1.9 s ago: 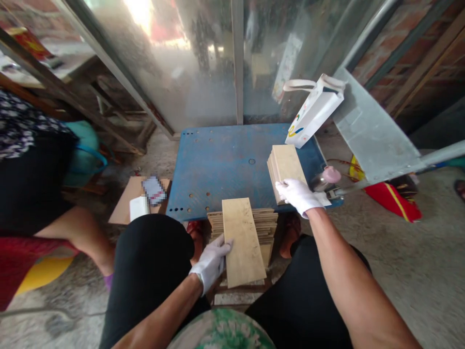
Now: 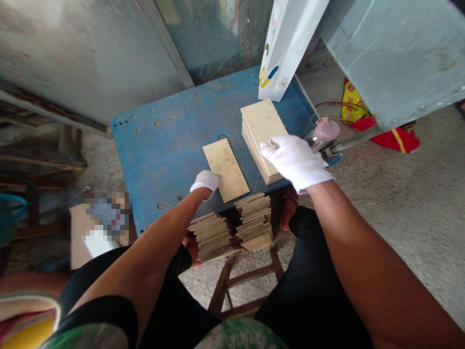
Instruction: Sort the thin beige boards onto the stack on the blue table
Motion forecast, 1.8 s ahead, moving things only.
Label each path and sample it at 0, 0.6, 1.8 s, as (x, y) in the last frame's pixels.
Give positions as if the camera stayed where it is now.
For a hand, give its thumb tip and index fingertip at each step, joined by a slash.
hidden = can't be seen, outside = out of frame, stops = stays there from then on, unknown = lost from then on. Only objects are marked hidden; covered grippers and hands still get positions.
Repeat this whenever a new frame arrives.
thin beige board: (225, 170) (229, 172) (251, 181)
left hand: (220, 177)/(217, 181) (222, 175)/(214, 175) (249, 243)/(242, 242)
right hand: (262, 145)/(269, 153) (265, 142)/(271, 151) (277, 137)/(280, 139)

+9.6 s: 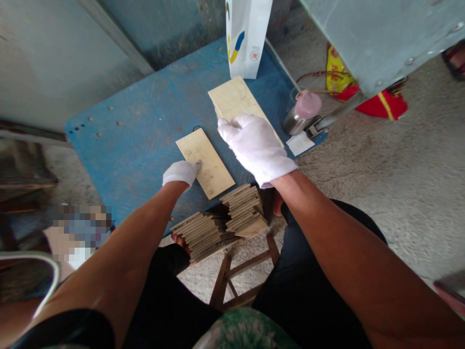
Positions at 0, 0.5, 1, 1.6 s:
left hand: (202, 162)/(190, 171) (214, 175)/(204, 186) (248, 246)/(246, 232) (246, 239)/(246, 230)
right hand: (218, 120)/(228, 139) (221, 117)/(234, 139) (225, 109)/(236, 130) (229, 107)/(234, 127)

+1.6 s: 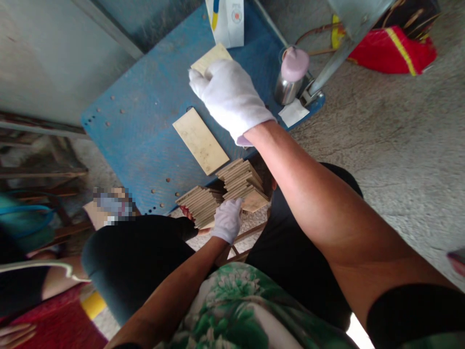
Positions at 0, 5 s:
right hand: (188, 69)/(202, 93) (183, 70)/(197, 102)

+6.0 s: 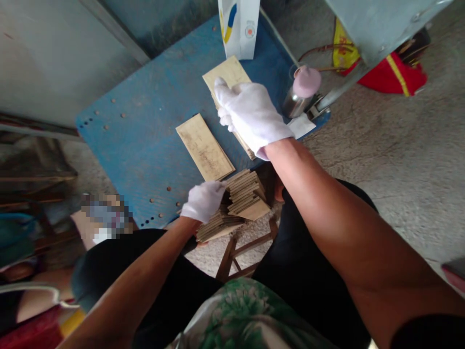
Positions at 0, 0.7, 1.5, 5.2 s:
left hand: (223, 185)/(219, 191) (244, 220)/(241, 216) (247, 224)/(243, 214) (198, 171)/(203, 173)
right hand: (206, 72)/(222, 109) (214, 51)/(226, 102) (218, 58)/(229, 101) (214, 150)/(222, 156)

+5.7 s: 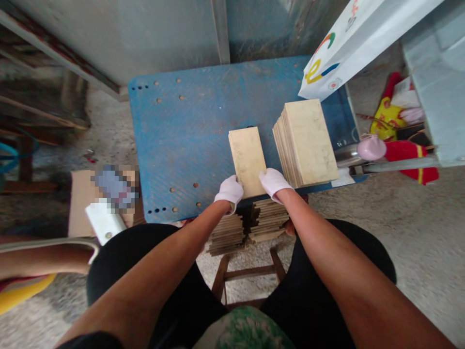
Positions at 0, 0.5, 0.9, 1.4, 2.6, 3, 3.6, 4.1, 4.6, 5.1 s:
thin beige board: hidden hidden hidden hidden (268, 234) (267, 233) (279, 244) (258, 186) (234, 159) (229, 156)
left hand: (240, 183)/(242, 182) (243, 183)/(241, 178) (260, 230)/(256, 228) (262, 240)/(262, 235) (267, 250)/(264, 245) (269, 255)/(266, 244) (277, 238)/(265, 242) (246, 169)/(237, 179) (222, 140)/(223, 156) (193, 122)/(207, 141)

